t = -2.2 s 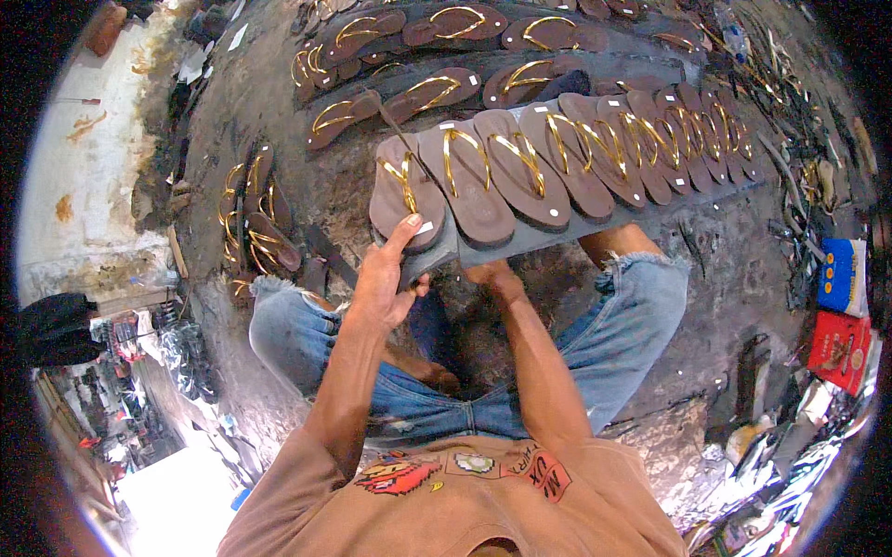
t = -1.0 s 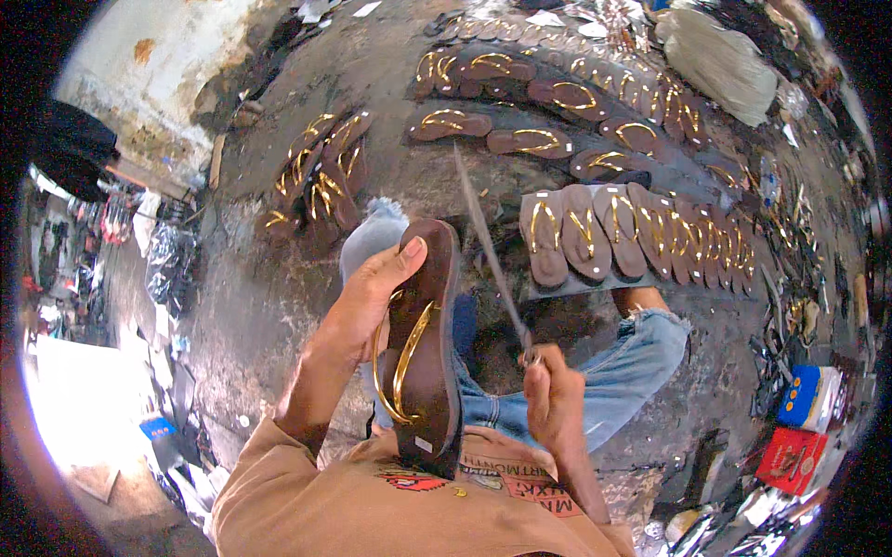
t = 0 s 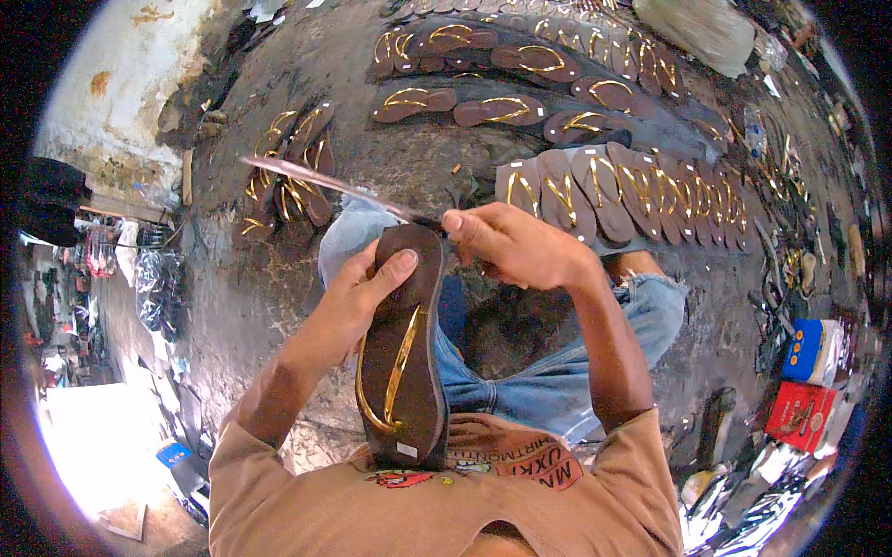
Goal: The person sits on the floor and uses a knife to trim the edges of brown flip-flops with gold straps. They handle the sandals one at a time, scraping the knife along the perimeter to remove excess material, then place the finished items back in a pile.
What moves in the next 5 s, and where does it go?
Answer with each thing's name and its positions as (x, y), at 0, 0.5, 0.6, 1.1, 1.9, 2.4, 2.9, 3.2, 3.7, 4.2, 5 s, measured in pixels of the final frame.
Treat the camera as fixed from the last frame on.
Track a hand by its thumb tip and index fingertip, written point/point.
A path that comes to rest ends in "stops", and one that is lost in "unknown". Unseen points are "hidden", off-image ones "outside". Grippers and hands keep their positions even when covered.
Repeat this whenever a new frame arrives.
long knife: (365, 195) (657, 168) (624, 212) (513, 304) (515, 186) (450, 299) (484, 96) (512, 151) (472, 358) (389, 261) (527, 243)
brown flip-flop with gold straps: (401, 345) (339, 104) (385, 196) (419, 212) (424, 251) (411, 250) (426, 263) (434, 329) (421, 372) (421, 356) (430, 215)
left hand: (411, 249)/(424, 246) (357, 176)/(350, 155) (414, 201)/(410, 181) (447, 221)/(456, 209) (448, 301)/(450, 284) (419, 278)/(428, 276) (443, 317)/(441, 299) (388, 250)/(413, 235) (394, 295)/(405, 284) (428, 308)/(431, 288) (454, 230)/(462, 218)
right hand: (453, 223)/(459, 249) (629, 242)/(603, 250) (611, 285)/(586, 284) (532, 388)/(538, 383) (521, 302)/(516, 309) (497, 373)/(507, 366) (497, 146)/(497, 164) (477, 280)/(487, 255) (523, 444)/(525, 431) (478, 309)/(480, 305) (544, 350)/(536, 346)

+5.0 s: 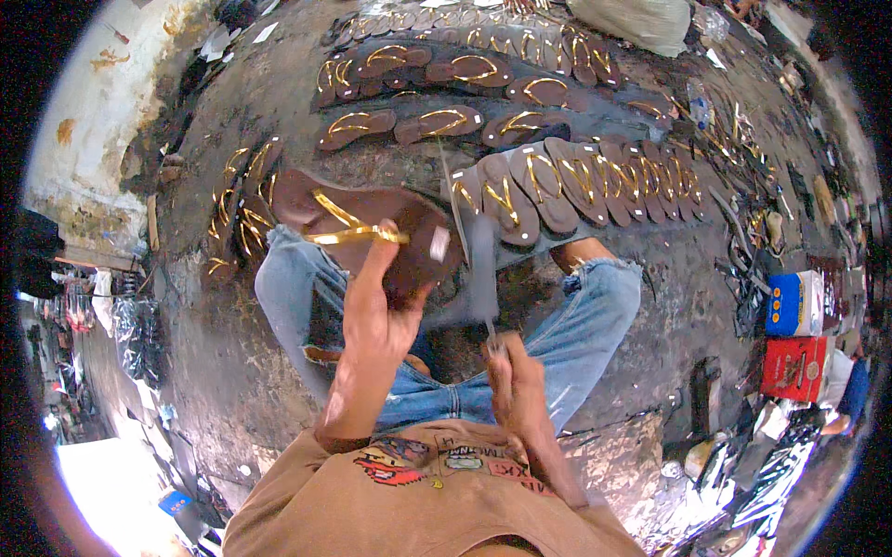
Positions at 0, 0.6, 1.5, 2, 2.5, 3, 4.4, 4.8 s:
long knife: (464, 244) (434, 257) (400, 294) (522, 267) (624, 243) (489, 246) (451, 186) (485, 140)
brown flip-flop with gold straps: (365, 230) (394, 285) (367, 299) (374, 304) (262, 221) stops
brown flip-flop with gold straps: (470, 202) (470, 202) (470, 202) (470, 202) (465, 215) (442, 168) (446, 183) (407, 199)
gray sole sheet with a row of flip-flops: (585, 188) (585, 188) (585, 188) (585, 188) (583, 187) (567, 179) (581, 192) (584, 190)
left hand: (386, 240)/(396, 229) (399, 294)/(408, 276) (391, 335)/(385, 309) (381, 326)/(376, 298) (470, 223)/(459, 233) (449, 172)/(439, 190) (451, 190)/(446, 205) (389, 237)/(396, 229)
right hand: (496, 344)/(490, 343) (487, 360)/(497, 355) (479, 350)/(474, 341) (471, 253)/(466, 265) (595, 294)/(580, 294) (486, 299)/(488, 314) (452, 199)/(457, 199) (442, 242)/(435, 243)

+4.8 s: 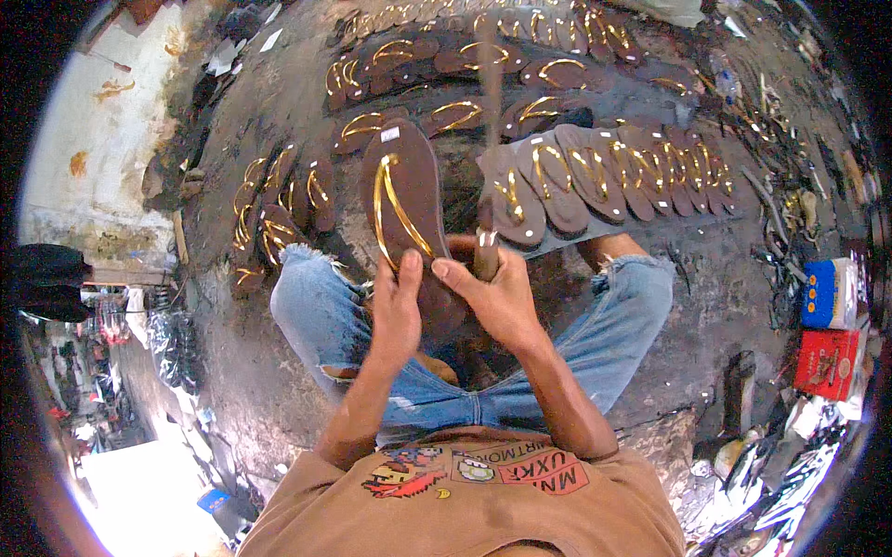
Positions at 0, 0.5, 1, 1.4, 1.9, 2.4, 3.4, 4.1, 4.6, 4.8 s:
long knife: (492, 139) (466, 321) (411, 295) (335, 240) (507, 301) (468, 287) (352, 268) (425, 163) (443, 328) (400, 285)
brown flip-flop with gold straps: (407, 216) (384, 369) (384, 380) (400, 375) (370, 236) (395, 278) (375, 303) (421, 338) (424, 386) (421, 388)
left hand: (398, 251)/(408, 239) (342, 292)/(352, 278) (364, 322)/(372, 305) (375, 302)/(386, 285) (376, 260)/(384, 240) (438, 329)/(436, 297) (388, 346)/(397, 327) (360, 278)/(368, 260) (363, 303)/(376, 285) (371, 304)/(375, 287)
right hand: (452, 254)/(448, 252) (501, 385)/(499, 371) (469, 359)/(487, 360) (412, 256)/(423, 276) (526, 374)/(528, 365) (515, 366)/(532, 358) (426, 313)/(446, 310) (427, 284)/(435, 262) (493, 396)/(508, 388) (466, 343)/(479, 329)

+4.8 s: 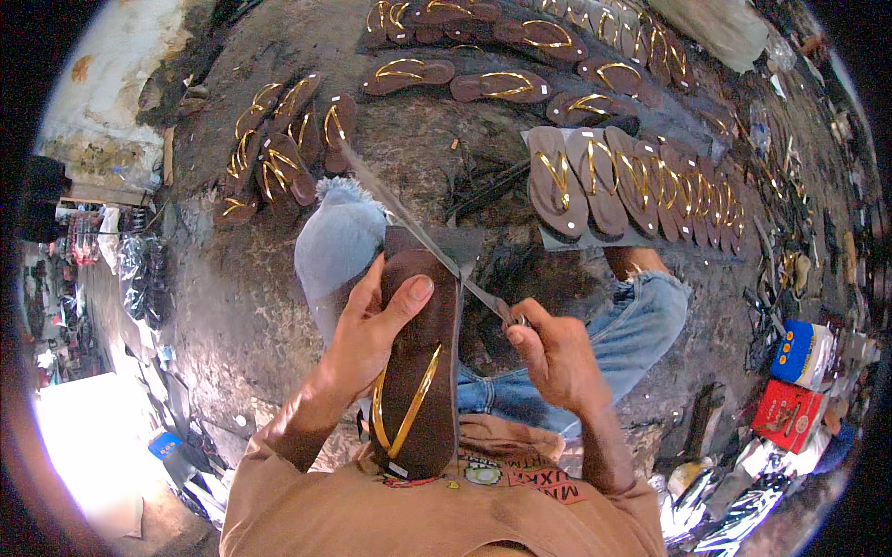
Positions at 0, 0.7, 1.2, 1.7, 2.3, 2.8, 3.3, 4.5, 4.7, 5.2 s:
long knife: (439, 253) (590, 108) (533, 321) (491, 281) (749, 307) (648, 225) (522, 222) (507, 93) (519, 93) (576, 93)
brown flip-flop with gold straps: (415, 362) (397, 217) (408, 201) (407, 241) (243, 140) stops
brown flip-flop with gold straps: (556, 184) (556, 184) (556, 184) (556, 184) (556, 184) (542, 138) (534, 132) (539, 146) (520, 168) (500, 303)
gray sole sheet with a row of flip-flops: (641, 192) (641, 192) (641, 192) (641, 192) (641, 192) (636, 179) (628, 179) (620, 187) (637, 187) (637, 187)
left hand: (423, 274)/(415, 251) (471, 300)/(497, 231) (470, 215)/(474, 195) (472, 309)/(461, 257) (418, 130)/(407, 138) (544, 165)/(507, 150) (525, 154)/(509, 153) (522, 164)/(500, 162) (496, 203)/(462, 180) (467, 203)/(459, 179)
right hand: (506, 330)/(515, 316) (597, 261)/(600, 197) (544, 404)/(539, 395) (558, 354)/(561, 349) (710, 342)/(683, 333) (603, 283)/(598, 280) (523, 268)/(524, 282) (492, 161)/(503, 155) (490, 129)/(485, 145) (525, 225)/(531, 208)

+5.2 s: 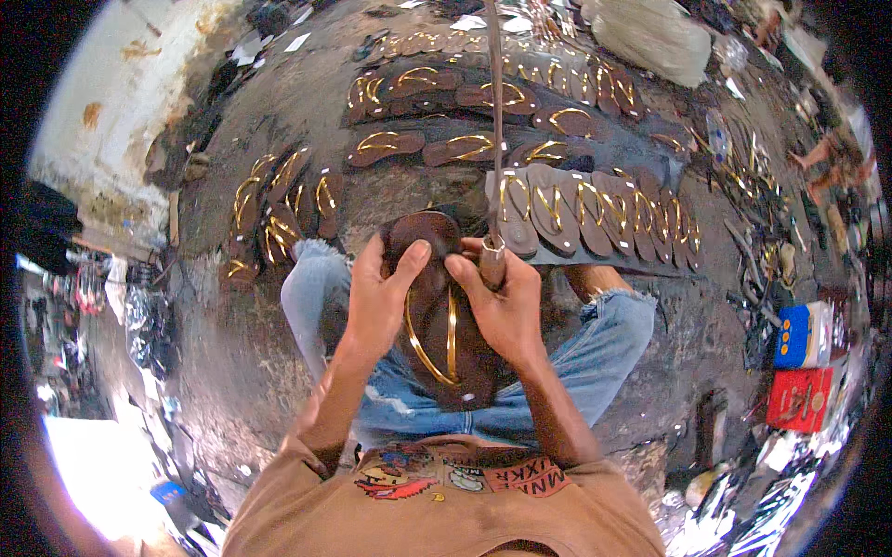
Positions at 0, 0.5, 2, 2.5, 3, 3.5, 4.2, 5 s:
long knife: (498, 146) (439, 353) (498, 341) (432, 304) (388, 256) (469, 179) (451, 367) (462, 221)
brown flip-flop with gold straps: (439, 309) (371, 368) (411, 262) (404, 293) (401, 308) (403, 312) (392, 383) (354, 315)
left hand: (416, 243)/(416, 229) (360, 290)/(378, 282) (436, 276)/(440, 261) (445, 352)/(441, 326) (441, 374)/(432, 345) (422, 393)/(409, 352) (369, 310)/(381, 299) (342, 304)/(387, 278)
right hand: (468, 257)/(476, 245) (488, 428)/(495, 422) (526, 419)/(529, 417) (492, 362)/(503, 365) (448, 306)/(454, 293) (438, 258)/(428, 261) (502, 443)/(509, 435) (474, 282)/(467, 273)

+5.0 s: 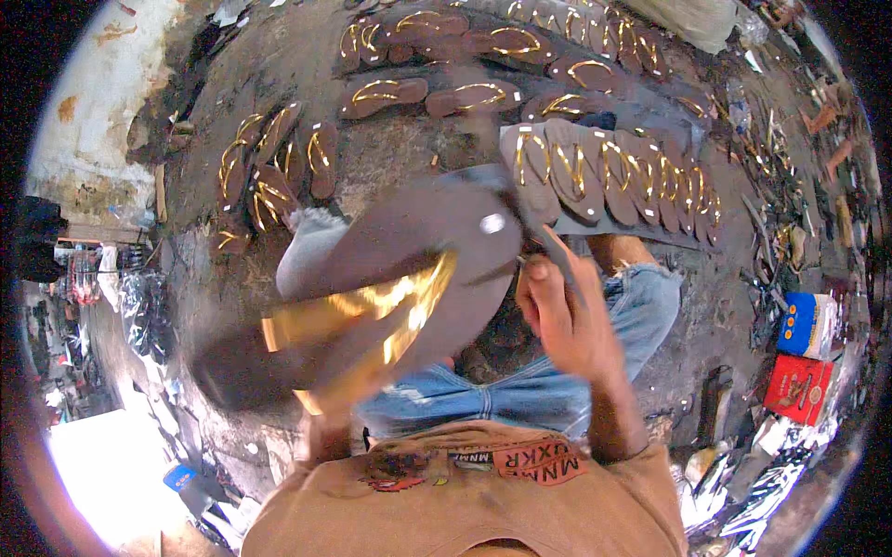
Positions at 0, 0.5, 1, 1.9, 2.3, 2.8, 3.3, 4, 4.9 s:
long knife: (505, 188) (528, 230) (480, 290) (426, 285) (392, 257) (581, 265) (701, 273) (540, 224) (501, 135)
brown flip-flop with gold straps: (369, 299) (418, 224) (415, 290) (390, 293) (393, 300) (429, 289) (294, 134) stops
left hand: (357, 295)/(412, 257) (455, 250)/(460, 231) (463, 336)/(453, 309) (434, 345)/(414, 307) (437, 351)/(421, 311) (439, 339)/(425, 312) (526, 178)/(492, 184) (507, 155)/(491, 170) (501, 172)/(501, 186)
right hand: (519, 265)/(506, 249) (547, 347)/(542, 347) (541, 370)/(547, 362) (508, 344)/(515, 342) (471, 310)/(480, 309) (538, 199)/(537, 202) (667, 315)/(651, 310) (538, 283)/(531, 294) (501, 214)/(511, 204)

